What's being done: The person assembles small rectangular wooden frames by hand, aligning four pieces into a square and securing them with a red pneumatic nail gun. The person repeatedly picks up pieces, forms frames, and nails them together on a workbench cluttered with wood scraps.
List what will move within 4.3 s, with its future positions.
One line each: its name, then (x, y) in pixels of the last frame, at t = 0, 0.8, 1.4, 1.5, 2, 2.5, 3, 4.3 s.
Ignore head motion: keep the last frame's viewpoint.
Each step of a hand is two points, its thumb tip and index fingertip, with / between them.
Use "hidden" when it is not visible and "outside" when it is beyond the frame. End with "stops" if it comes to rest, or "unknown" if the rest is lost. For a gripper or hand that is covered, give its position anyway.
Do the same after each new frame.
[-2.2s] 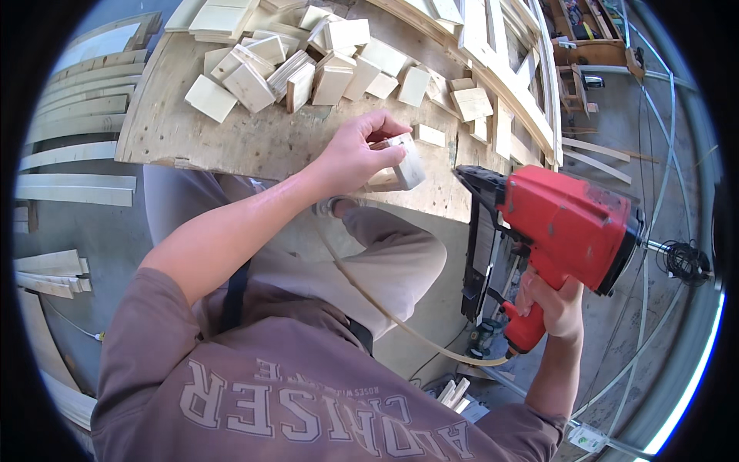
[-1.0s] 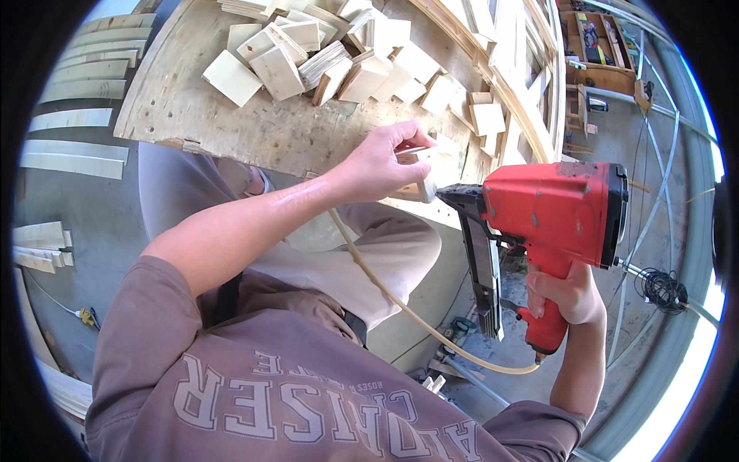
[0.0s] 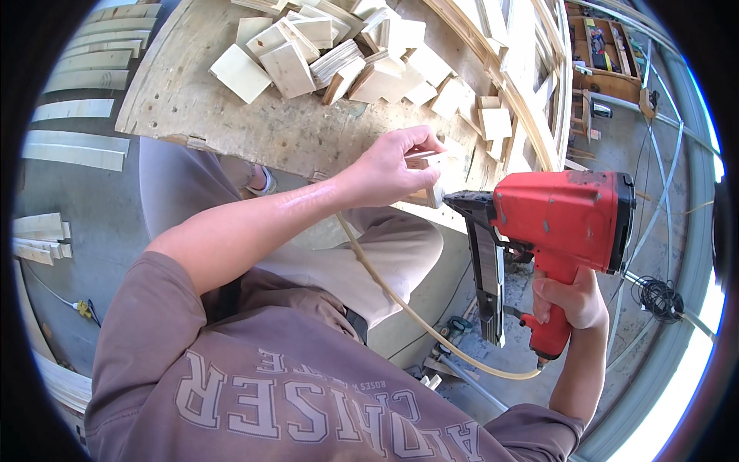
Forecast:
red pneumatic nail gun: (548, 236) (550, 238) (545, 238) (546, 245) (534, 262) (483, 259) (496, 258) (543, 229)
small rectangular wooden frame: (424, 180) (425, 180) (423, 179) (424, 178) (405, 163) (402, 160) (405, 135) (424, 169)
left hand: (439, 173)/(438, 159) (440, 172)/(440, 159) (437, 173)/(438, 159) (436, 172)/(439, 155) (421, 141)/(411, 120) (368, 178)/(416, 171) (413, 155)/(404, 105) (402, 175)/(431, 151)
right hand: (540, 289)/(537, 272) (540, 293)/(536, 266) (537, 293)/(532, 263) (534, 295)/(531, 268) (525, 283)/(522, 261) (476, 280)/(473, 262) (485, 284)/(481, 255) (524, 279)/(523, 261)

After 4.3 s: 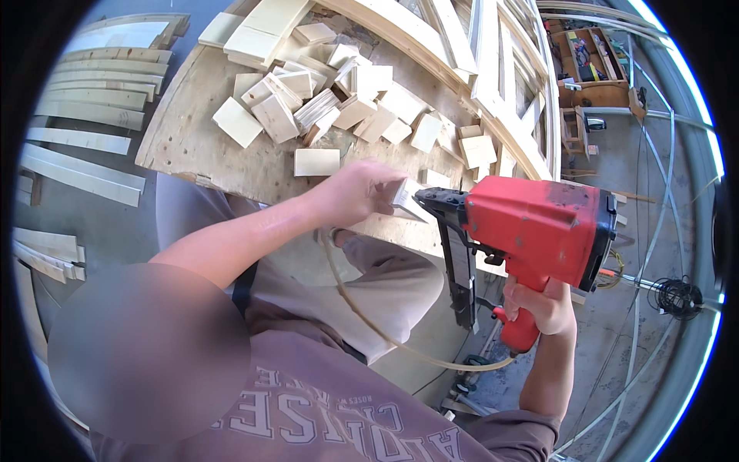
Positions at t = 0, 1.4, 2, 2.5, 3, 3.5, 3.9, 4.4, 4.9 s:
red pneumatic nail gun: (525, 239) (531, 218) (527, 210) (526, 210) (534, 232) (540, 274) (474, 278) (494, 246) (502, 248)
small rectangular wooden frame: (406, 200) (407, 206) (409, 206) (410, 205) (410, 205) (403, 176) (388, 196) stops
wide rectangular plywood block: (316, 162) (316, 162) (316, 162) (316, 162) (316, 162) (316, 162) (316, 162) (330, 166) (351, 148)
left hand: (387, 207)/(411, 182) (380, 199)/(404, 182) (381, 199)/(402, 181) (379, 200)/(402, 181) (376, 199)/(401, 185) (381, 174)/(371, 183) (372, 188)/(357, 192) (328, 179)/(332, 161) (334, 169)/(339, 151)
right hand: (512, 293)/(509, 274) (532, 270)/(529, 252) (535, 266)/(527, 247) (533, 263)/(529, 253) (535, 284)/(532, 264) (541, 280)/(538, 289) (474, 278)/(469, 285) (487, 257)/(481, 267) (361, 217)/(422, 185)

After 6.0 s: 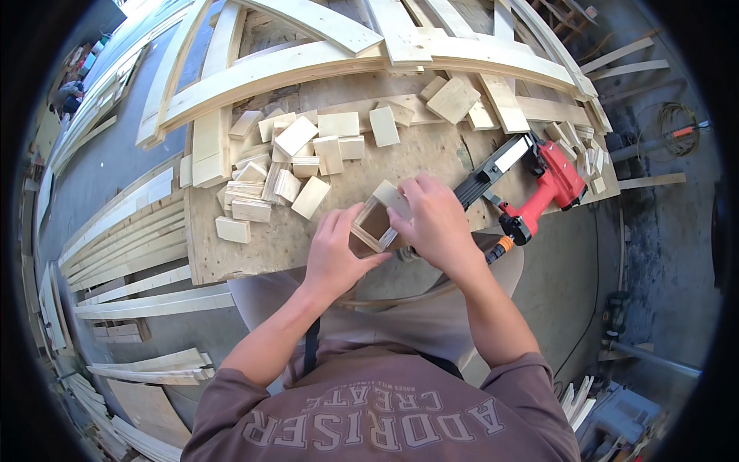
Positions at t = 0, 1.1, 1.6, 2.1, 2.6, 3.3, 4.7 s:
narrow plywood block: (393, 199) (395, 198) (383, 198) (431, 145) stops
pale rectangular plywood block: (385, 126) (385, 126) (385, 126) (385, 126) (388, 122) (383, 222) (386, 218)
left hand: (383, 255)/(360, 207) (373, 203)/(386, 182) (363, 208)/(371, 188) (362, 212)/(356, 179) (353, 230)/(341, 202) (369, 245)/(360, 186) (371, 238)/(362, 179)
right hand: (392, 210)/(406, 195) (400, 221)/(413, 202) (399, 216)/(404, 198) (408, 200)/(416, 180) (386, 140)/(405, 124) (398, 242)/(406, 205) (399, 239)/(412, 191)

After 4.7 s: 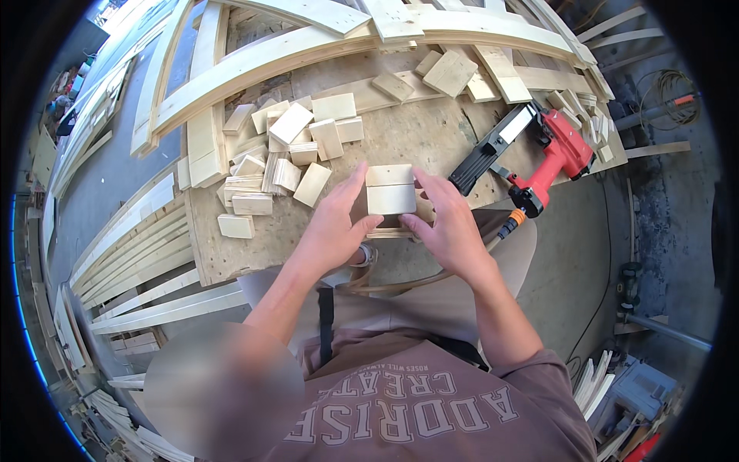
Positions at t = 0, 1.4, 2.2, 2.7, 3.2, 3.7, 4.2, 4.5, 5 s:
small rectangular wooden frame: (391, 210) (209, 236) (226, 240) (225, 244) (295, 238) (350, 282) (353, 290) (348, 286) (215, 244)
pale rectangular plywood block: (391, 199) (423, 142) stops
smooth pale plywood block: (236, 226) (236, 226) (265, 210) stops
tan plywood block: (252, 204) (252, 204) (278, 194) (274, 198) (281, 200) (288, 201) stops
left hand: (378, 221)/(363, 161) (232, 250)/(192, 222) (243, 253)/(197, 220) (209, 243)/(199, 233) (281, 237)/(267, 211) (352, 296)/(339, 263) (357, 310)/(342, 273) (357, 305)/(339, 271) (210, 234)/(202, 231)
right hand: (407, 220)/(417, 169) (336, 238)/(331, 200) (297, 211)/(276, 192) (271, 252)/(260, 213) (297, 246)/(296, 218) (354, 297)/(354, 273) (357, 309)/(361, 284) (356, 308)/(357, 280) (394, 219)/(405, 173)

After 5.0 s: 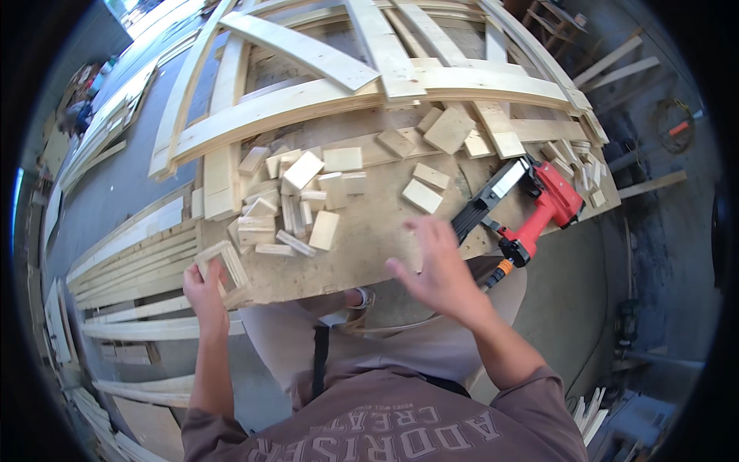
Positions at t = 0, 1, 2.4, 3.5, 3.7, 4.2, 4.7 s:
plywood block with layered edge: hidden (304, 210) (368, 240) (371, 239) stops
plywood block with dark spots: hidden (376, 205) (401, 235) stops
left hand: (219, 263)/(211, 259) (322, 214)/(310, 189) (369, 253)/(361, 232) (377, 244)/(380, 217) (377, 244)/(379, 219) (379, 244)/(382, 220) (383, 242)/(385, 219)
right hand: (391, 267)/(403, 226) (381, 211)/(387, 199) (409, 247)/(410, 234) stops

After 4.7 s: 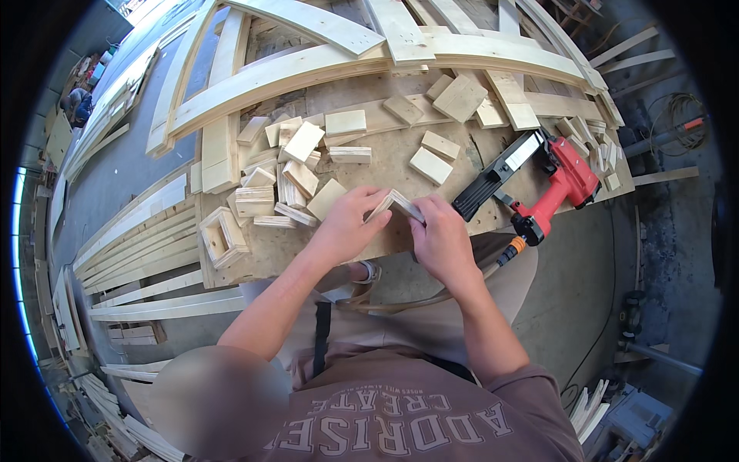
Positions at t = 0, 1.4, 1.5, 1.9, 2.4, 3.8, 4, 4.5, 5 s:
plywood block with layered edge: (379, 208) (379, 218) (381, 220) (383, 224) (381, 227) (384, 209) (384, 213) stops
left hand: (388, 214)/(391, 189) (375, 247)/(386, 193) (376, 250)/(387, 194) (381, 256)/(391, 195) (382, 258)/(387, 195) (396, 230)/(390, 195) (397, 232)/(390, 197) stops
right hand: (412, 220)/(414, 210) (414, 224)/(407, 201) (417, 223)/(407, 200) (419, 225)/(408, 202) (419, 230)/(405, 204) (425, 236)/(403, 206) (417, 236)/(403, 208) (427, 239)/(406, 210) (427, 239)/(403, 209)

